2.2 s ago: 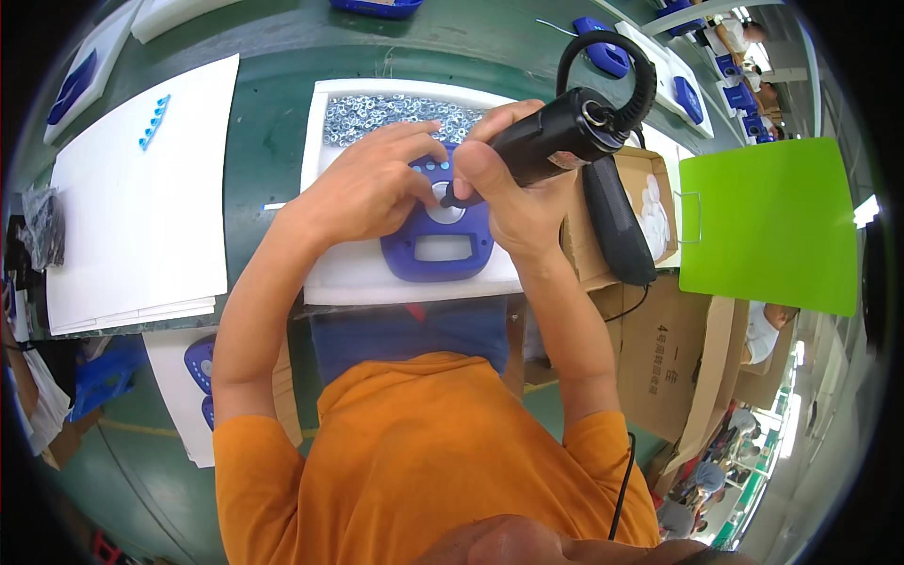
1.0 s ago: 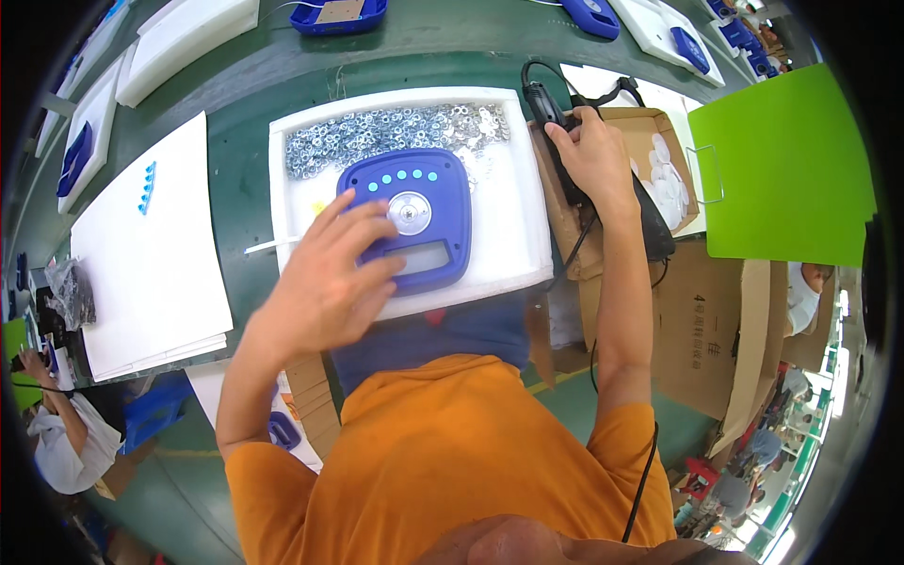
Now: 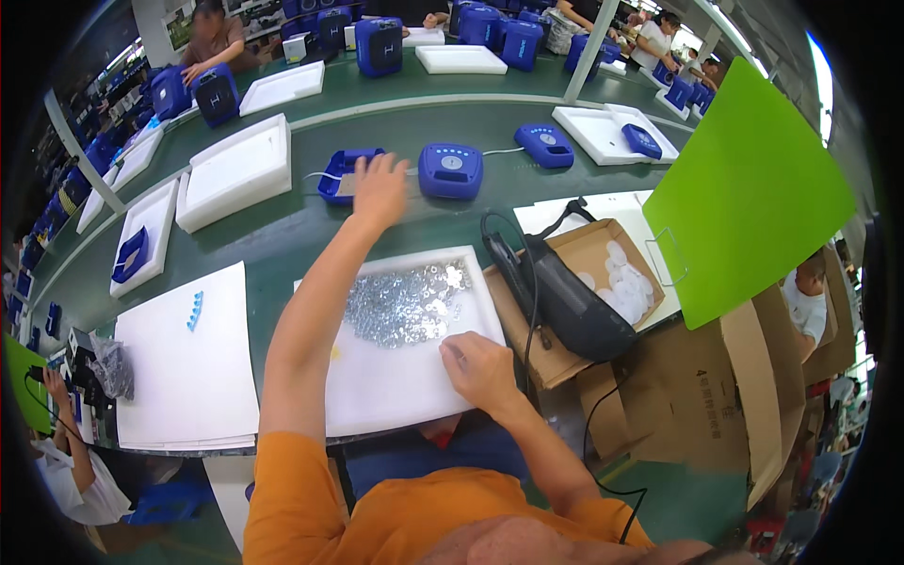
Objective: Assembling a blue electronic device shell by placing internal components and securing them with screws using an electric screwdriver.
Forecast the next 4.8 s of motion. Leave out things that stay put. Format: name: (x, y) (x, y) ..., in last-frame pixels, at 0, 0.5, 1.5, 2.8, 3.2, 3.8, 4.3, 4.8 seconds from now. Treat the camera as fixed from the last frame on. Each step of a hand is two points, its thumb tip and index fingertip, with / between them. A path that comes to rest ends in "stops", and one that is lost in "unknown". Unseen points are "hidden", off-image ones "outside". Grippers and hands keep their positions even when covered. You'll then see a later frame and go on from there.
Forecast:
blue plastic device shell: (346, 175) (355, 184) (391, 332) (404, 353) stops
translucent white plastic disc: hidden hidden hidden hidden hidden (614, 246) (561, 239) (407, 348)
left hand: (407, 185)/(405, 165) (341, 200)/(337, 191) (323, 307)/(333, 325) (332, 320)/(337, 322) (330, 296)/(330, 295) (357, 299)/(353, 299) (376, 324)/(373, 322) (382, 326)/(383, 323)
right hand: (445, 348)/(447, 346) (441, 350)/(444, 348) (432, 341)/(442, 298) (486, 327)/(492, 325) (614, 247)/(622, 238) (610, 251)/(619, 248) (571, 250)/(572, 243) (432, 375)/(417, 357)

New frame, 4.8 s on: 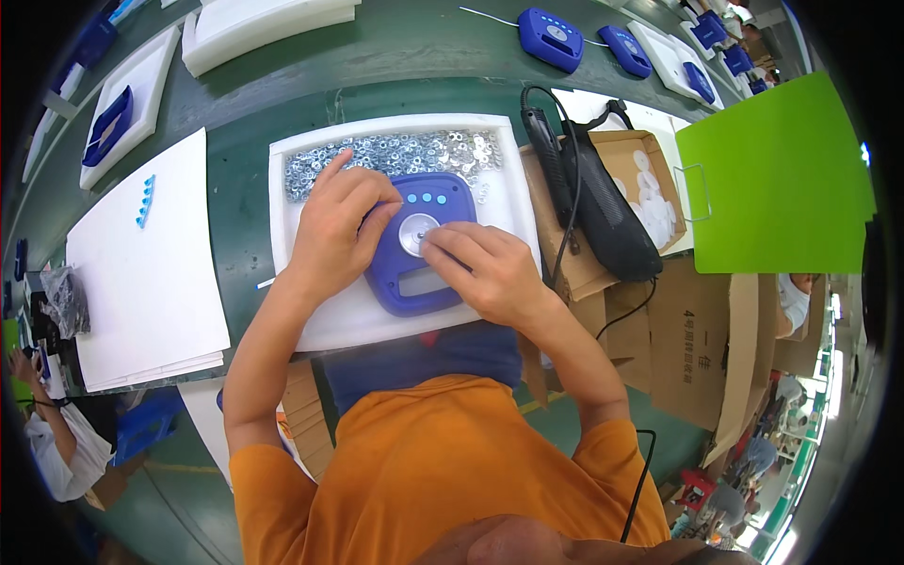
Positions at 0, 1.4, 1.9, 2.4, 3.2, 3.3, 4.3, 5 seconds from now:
right hand: (447, 270)/(431, 247) (494, 163)/(500, 161) (502, 162)/(505, 161) (487, 173)/(489, 169) (440, 244)/(435, 235) (441, 247)/(436, 235) (443, 275)/(442, 245) (423, 306)/(433, 274)

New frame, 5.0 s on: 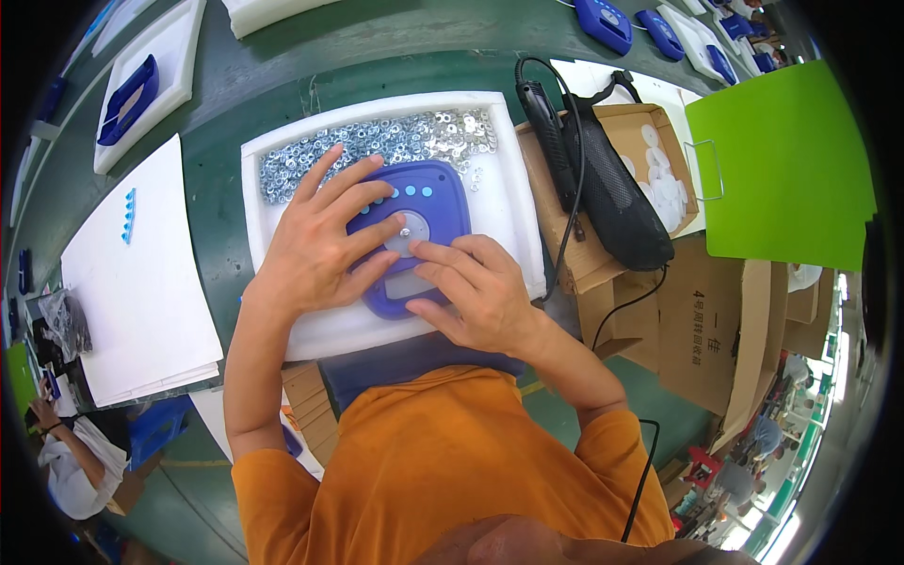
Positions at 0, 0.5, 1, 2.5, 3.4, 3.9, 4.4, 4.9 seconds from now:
black electric screwdriver: (545, 133) (545, 133) (549, 127) (467, 199) (586, 151) (572, 131) (563, 134) (563, 134)
blue plastic device shell: (410, 237) (410, 237) (410, 237) (410, 237) (410, 237) (410, 237) (408, 237) outside
translucent white plastic disc: (407, 233) (407, 233) (407, 233) (407, 233) (407, 233) (407, 233) (412, 228) outside
left hand: (388, 252)/(400, 225) (377, 267)/(388, 241) (383, 251)/(392, 242) (374, 235)/(394, 235) (364, 234)/(392, 233) (358, 244)/(382, 240) (392, 308)/(382, 289) (394, 31)/(386, 14)
right hand: (415, 306)/(424, 272) (417, 295)/(425, 268) (538, 144)/(560, 129) (388, 197)/(432, 162) (574, 152)/(563, 61) (549, 113)/(580, 110) (481, 180)/(491, 168) (478, 189)/(481, 181)

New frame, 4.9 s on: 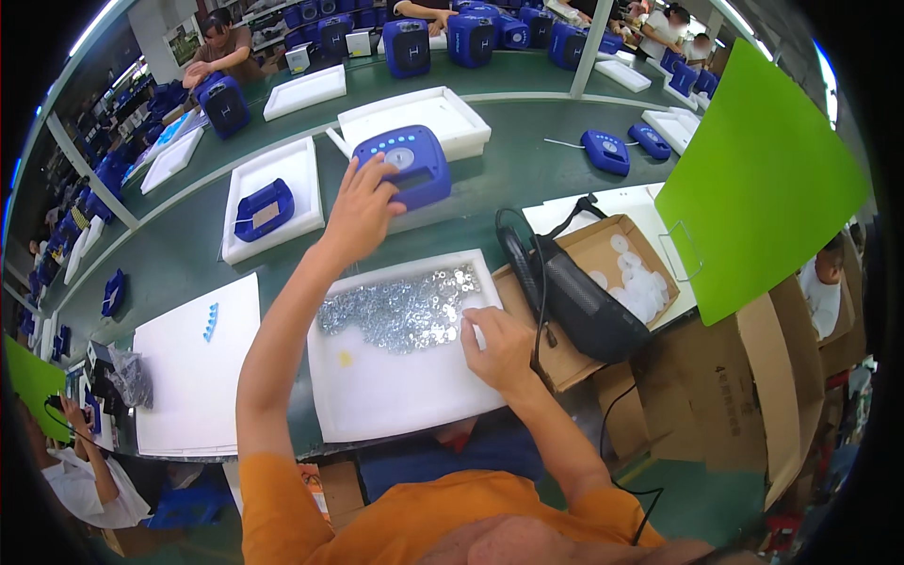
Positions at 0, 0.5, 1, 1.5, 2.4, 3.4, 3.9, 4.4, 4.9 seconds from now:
blue plastic device shell: (403, 167) (408, 169) (424, 186) stops
blue plastic device shell: (264, 209) (264, 209) (279, 202) (300, 225) (411, 349) (413, 359) stops
translucent white plastic disc: (400, 158) (409, 167) (426, 181) stops
translucent white plastic disc: hidden hidden hidden hidden hidden hidden (626, 245) (434, 349) (417, 353)
left hand: (400, 212)/(393, 201) (410, 207)/(408, 194) (283, 224)/(277, 205) (273, 221)/(279, 226) (315, 348)/(324, 350) (328, 324)/(332, 325) (359, 299)/(357, 298) (379, 318)/(378, 316) (381, 324)/(380, 322)
right hand: (467, 322)/(468, 315) (461, 327)/(463, 322) (460, 326)/(462, 322) (450, 321)/(454, 303) (461, 329)/(468, 325) (523, 284)/(525, 287) (630, 257)/(635, 257) (444, 341)/(444, 332) (425, 343)/(429, 335)

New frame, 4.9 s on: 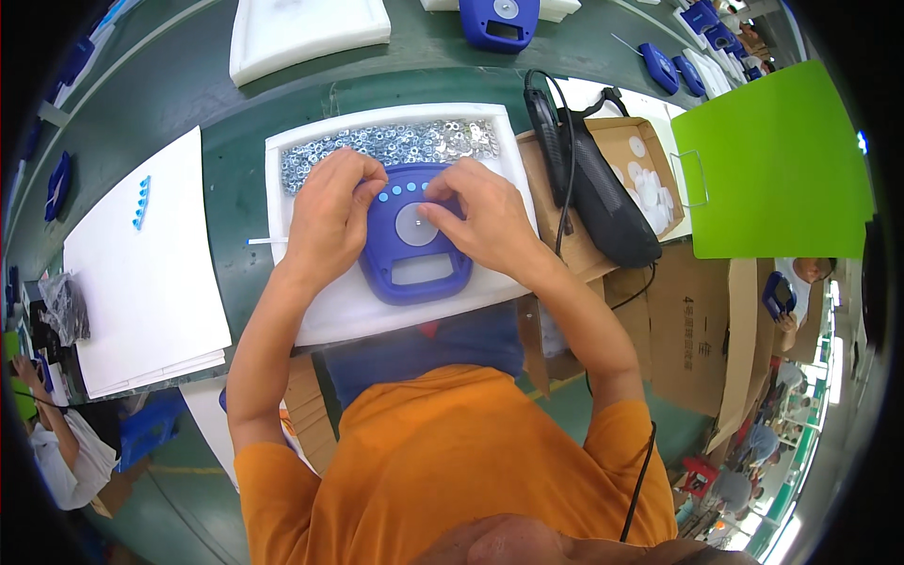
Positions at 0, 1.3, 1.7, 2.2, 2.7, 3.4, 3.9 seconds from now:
left hand: (374, 183)/(374, 180) (396, 200)/(399, 197) (404, 209)/(404, 204) (410, 226)/(415, 220) (391, 236)/(395, 233) (391, 235)/(403, 222) (385, 243)/(396, 228)
right hand: (426, 210)/(432, 200) (443, 216)/(450, 209) (439, 238)/(436, 230) (460, 226)/(464, 220) (448, 254)/(449, 231) (424, 296)/(430, 255) (422, 290)/(432, 253)

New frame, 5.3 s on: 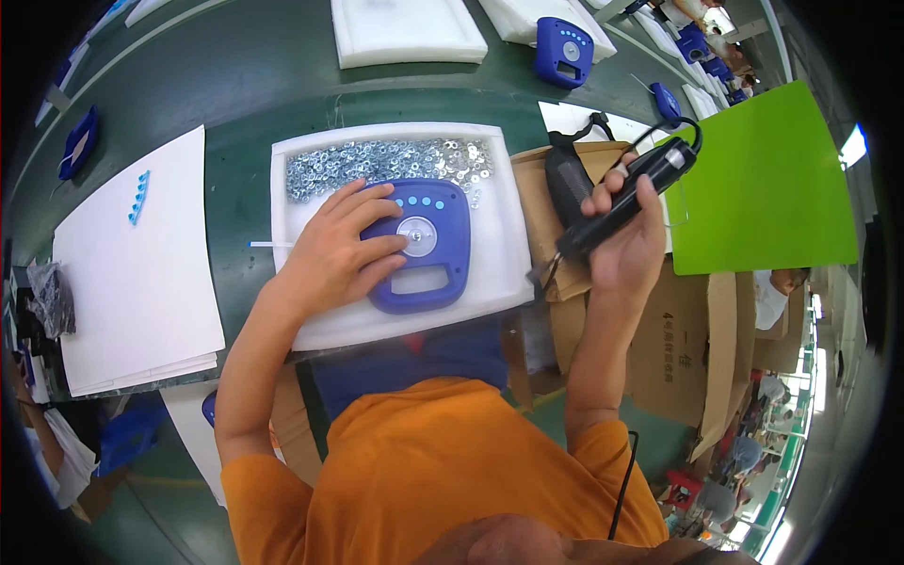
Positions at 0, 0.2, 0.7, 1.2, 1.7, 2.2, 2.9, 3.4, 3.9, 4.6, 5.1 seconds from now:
black electric screwdriver: (626, 201) (587, 200) (505, 182) (484, 172) (497, 174) (598, 147) (520, 161) (535, 168) stops
blue plastic device shell: (417, 244) (417, 244) (417, 244) (417, 244) (417, 244) (417, 244) (417, 244) (411, 242) (367, 149) (303, 17) (303, 17)
translucent white plastic disc: (415, 236) (415, 236) (415, 236) (415, 236) (415, 236) (415, 236) (415, 236) (416, 236) (363, 133) (302, 8) (302, 8)
left hand: (394, 258)/(401, 244) (395, 257)/(401, 242) (399, 261)/(405, 244) (400, 259)/(403, 242) (401, 258)/(404, 243) (394, 256)/(401, 242) (388, 257)/(400, 241) (387, 312)/(392, 291) (351, 221)/(337, 196) (261, 23)/(269, 7) (501, 299)/(515, 232)
right hand: (647, 175)/(630, 160) (577, 168)/(570, 147) (438, 181)/(466, 156) (402, 192)/(428, 168) (416, 181)/(445, 162) (615, 126)/(594, 110) (509, 147)/(531, 139) (462, 190)/(460, 188) (470, 195)/(469, 193) (441, 203)/(441, 201) (450, 193)/(450, 190)

